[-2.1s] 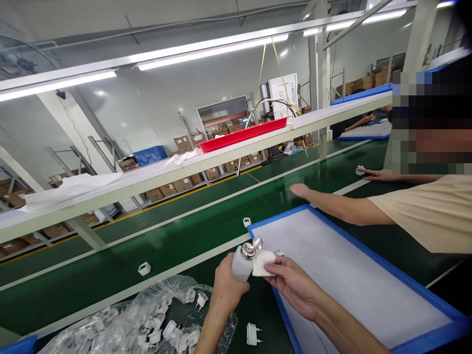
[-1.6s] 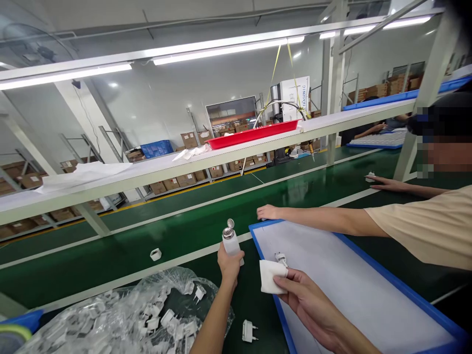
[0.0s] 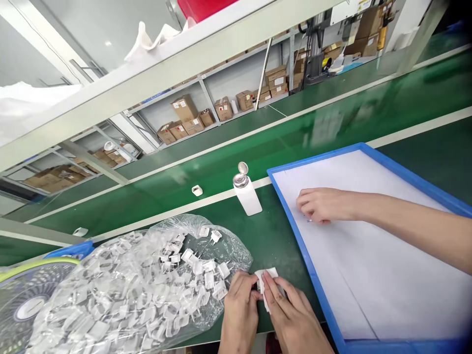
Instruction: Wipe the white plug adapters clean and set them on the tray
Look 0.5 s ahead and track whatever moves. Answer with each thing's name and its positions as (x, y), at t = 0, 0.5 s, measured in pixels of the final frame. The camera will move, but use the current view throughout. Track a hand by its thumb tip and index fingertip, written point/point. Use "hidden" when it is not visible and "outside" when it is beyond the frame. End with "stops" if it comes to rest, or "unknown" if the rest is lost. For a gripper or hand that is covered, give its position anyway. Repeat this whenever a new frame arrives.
white wiping cloth: (267, 282) (267, 294)
right hand: (279, 310)/(264, 284) (277, 317)/(258, 294)

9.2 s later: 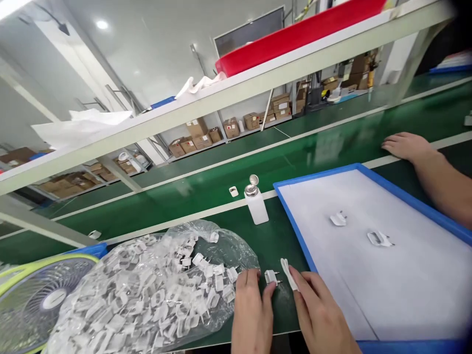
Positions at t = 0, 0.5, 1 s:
white wiping cloth: (288, 274) (274, 283) (268, 281)
left hand: (268, 280)/(267, 274) (256, 286)/(269, 270) (259, 283)/(273, 270)
right hand: (295, 290)/(285, 266) (282, 298)/(266, 275) (278, 289)/(263, 274)

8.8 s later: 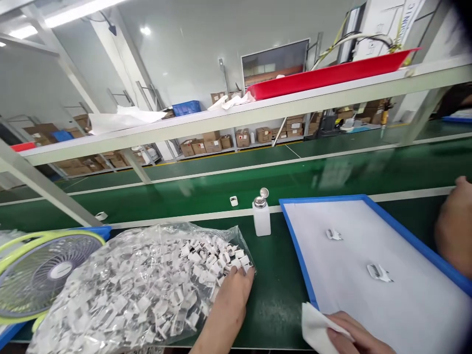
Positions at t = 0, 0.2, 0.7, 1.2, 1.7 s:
white wiping cloth: hidden (292, 310) (291, 304) (299, 310) (305, 302)
white plug adapter: hidden hidden (245, 287) (263, 284) (282, 280)
white plug adapter: hidden hidden hidden (255, 282) (257, 267)
left hand: (238, 297)/(252, 274) (237, 300)/(253, 275) (241, 289)/(252, 290) (250, 289)/(259, 276) (268, 292)/(284, 283)

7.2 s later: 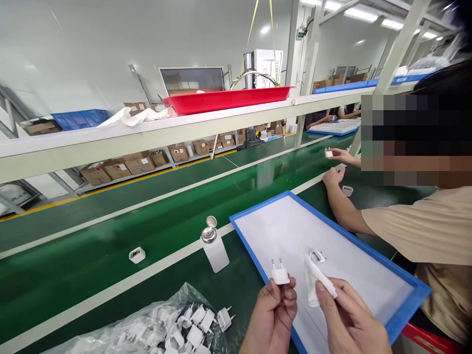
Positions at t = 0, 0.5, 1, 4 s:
white wiping cloth: hidden (293, 293) hidden (252, 343)
white plug adapter: (280, 275) (279, 280) (285, 284) (245, 351)
left hand: (281, 282)/(287, 279) (288, 284)/(290, 286) (286, 284)/(295, 282) outside/(253, 344)

